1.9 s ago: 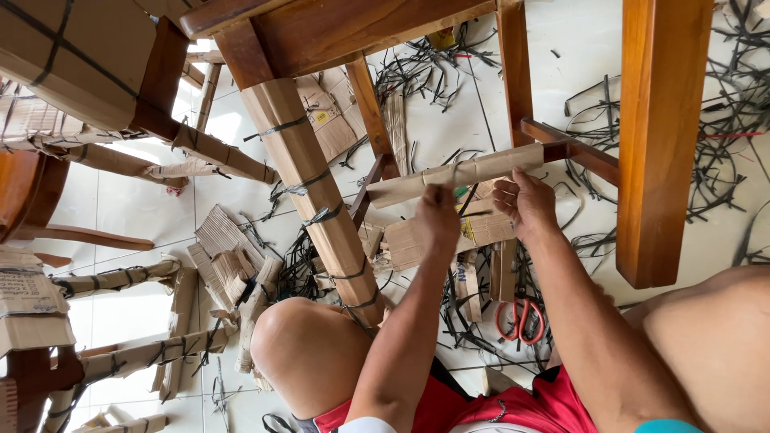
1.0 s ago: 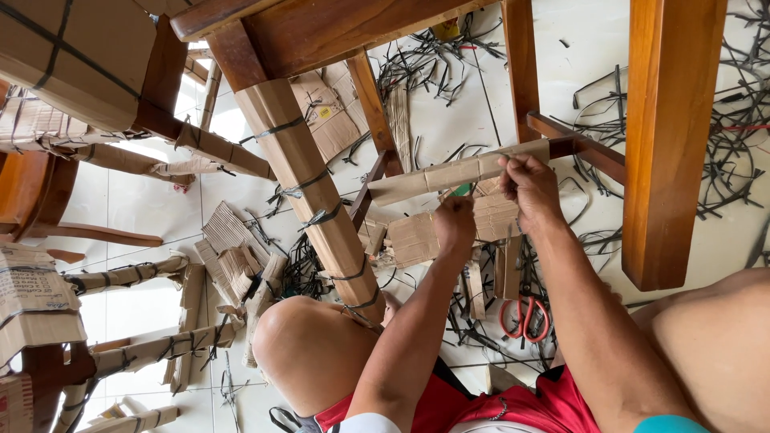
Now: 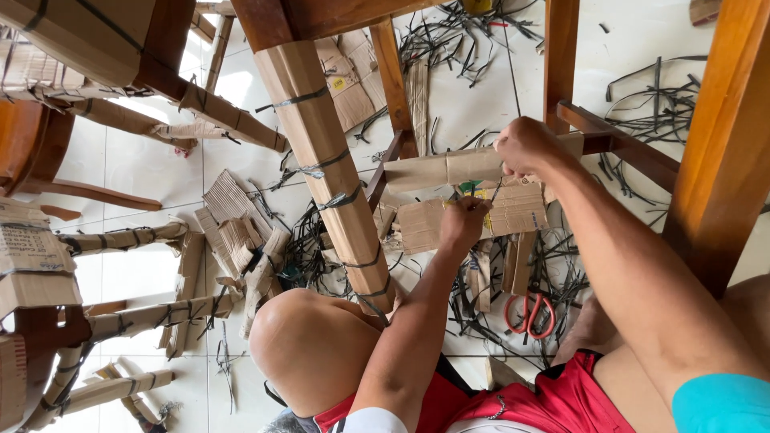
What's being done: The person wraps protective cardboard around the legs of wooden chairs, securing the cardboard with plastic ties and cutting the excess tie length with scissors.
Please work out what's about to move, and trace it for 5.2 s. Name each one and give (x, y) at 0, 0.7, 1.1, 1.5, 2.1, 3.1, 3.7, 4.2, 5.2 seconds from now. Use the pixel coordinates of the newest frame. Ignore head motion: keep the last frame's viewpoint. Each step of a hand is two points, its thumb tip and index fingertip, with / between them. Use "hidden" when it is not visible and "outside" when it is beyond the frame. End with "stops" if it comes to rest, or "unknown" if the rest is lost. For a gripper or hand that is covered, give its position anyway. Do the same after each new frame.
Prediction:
folded brown cardboard strip: (481, 164) (497, 154) (490, 151) (489, 153) (494, 151) (494, 163) (494, 171) (494, 164) (494, 164)
black plastic tie: (497, 189) (445, 188) (454, 163) (455, 163) (431, 173) (433, 181) (433, 190) (431, 187) (426, 184)
left hand: (490, 204)/(487, 207) (428, 188)/(432, 193) (443, 184)/(448, 193) (423, 188)/(430, 196) (418, 157)/(437, 173) (424, 162)/(431, 179) (428, 186)/(432, 199) (435, 203)/(435, 206) (423, 201)/(415, 186)
right hand: (503, 150)/(496, 154) (442, 131)/(455, 137) (459, 108)/(465, 121) (458, 107)/(467, 114) (420, 143)/(429, 147) (437, 191)/(440, 206) (446, 230)/(443, 236) (442, 239)/(433, 228) (447, 196)/(433, 183)

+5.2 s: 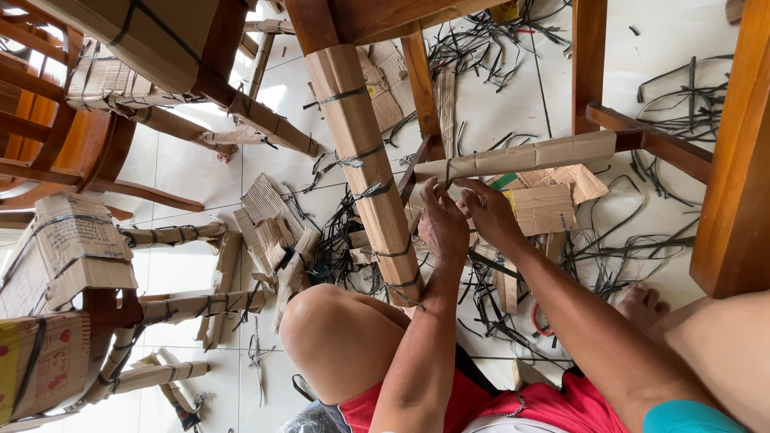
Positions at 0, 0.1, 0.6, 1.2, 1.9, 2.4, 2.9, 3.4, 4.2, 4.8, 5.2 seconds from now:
left hand: (445, 197)/(436, 182) (448, 197)/(439, 180) (453, 197)/(444, 183) (451, 193)/(458, 207) (448, 186)/(459, 194) (449, 199)/(458, 201) (451, 199)/(457, 197) (450, 193)/(460, 201) (458, 196)/(465, 190) (445, 202)/(452, 197) (462, 211)/(461, 198)
right hand: (468, 192)/(454, 179) (464, 189)/(453, 179) (457, 187)/(459, 185) (468, 195)/(468, 197) (470, 197)/(469, 200) (474, 189)/(475, 192) (462, 197)/(457, 199) (467, 186)/(460, 190) (459, 204)/(453, 194) (491, 203)/(489, 212) (461, 209)/(467, 213)

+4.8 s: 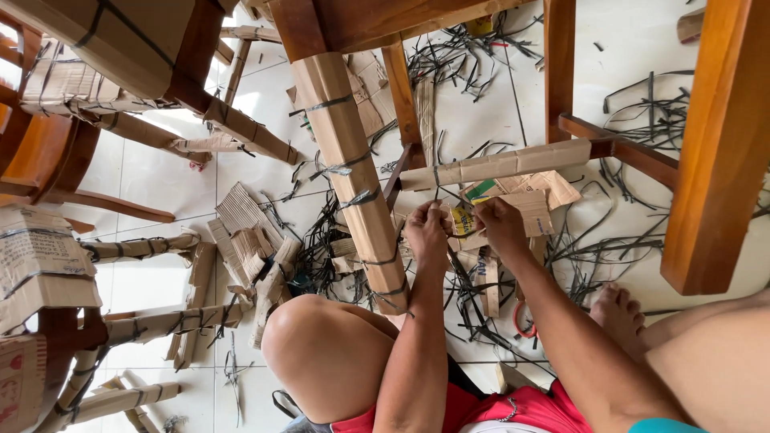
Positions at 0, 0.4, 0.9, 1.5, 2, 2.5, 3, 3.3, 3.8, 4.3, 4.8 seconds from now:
left hand: (435, 205)/(441, 201) (451, 214)/(449, 202) (441, 207)/(450, 209) (426, 203)/(428, 200) (421, 178)/(429, 188) (443, 181)/(443, 193) (445, 185)/(440, 183) (448, 182)/(446, 187) (437, 177)/(435, 185) (434, 175)/(435, 182) (443, 172)/(444, 174)
right hand: (478, 206)/(476, 215) (450, 211)/(456, 216) (445, 204)/(443, 202) (471, 185)/(473, 187) (541, 151)/(548, 160) (449, 189)/(447, 203) (452, 216)/(447, 218) (448, 218)/(451, 225) (468, 197)/(464, 195) (459, 188)/(457, 188) (453, 190)/(452, 195)

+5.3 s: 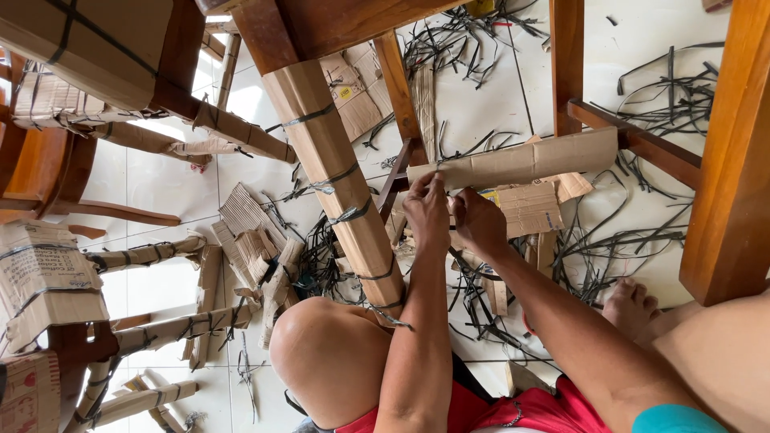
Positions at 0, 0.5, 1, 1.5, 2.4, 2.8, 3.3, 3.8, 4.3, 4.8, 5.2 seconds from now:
left hand: (439, 176)/(441, 173) (445, 195)/(444, 198) (445, 191)/(440, 186) (445, 207)/(448, 205) (421, 186)/(433, 195) (423, 186)/(434, 202) (421, 188)/(431, 206) (436, 193)/(433, 205) (445, 189)/(449, 202) stops
right hand: (455, 202)/(459, 205) (451, 200)/(453, 205) (451, 207)/(456, 210) (450, 198)/(453, 205) (464, 190)/(462, 194) (448, 198)/(441, 206) (451, 200)/(449, 209) (474, 183)/(472, 194) (463, 185)/(462, 189) (467, 191)/(457, 192) (461, 188)/(455, 187)

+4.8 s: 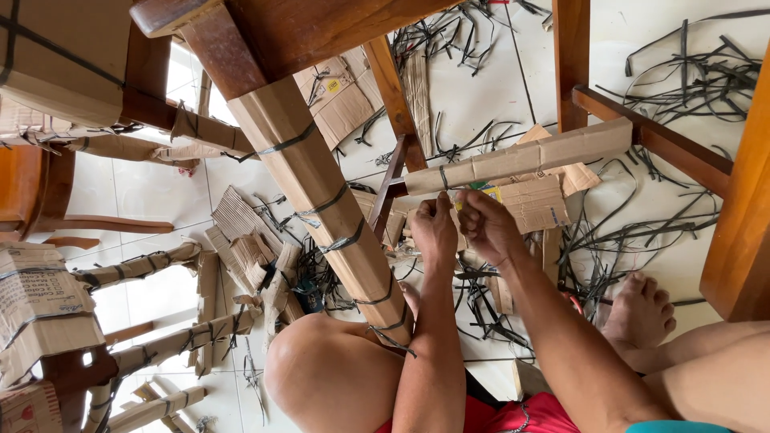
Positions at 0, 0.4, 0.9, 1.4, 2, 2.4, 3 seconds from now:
black plastic tie: (446, 186) (445, 185) (444, 192) (444, 192) (434, 209) (430, 216) (429, 221)
left hand: (444, 196)/(450, 209) (447, 197)/(452, 209) (443, 202)/(443, 217) (443, 203)/(441, 219) (429, 221)/(436, 230) (425, 228)/(433, 225) (433, 237)/(437, 224)
right hand: (469, 195)/(458, 196) (462, 190)/(455, 188) (452, 200)/(450, 204) (455, 198)/(457, 207) (453, 210)/(448, 212) (454, 226)/(448, 235) (428, 241)/(436, 242)

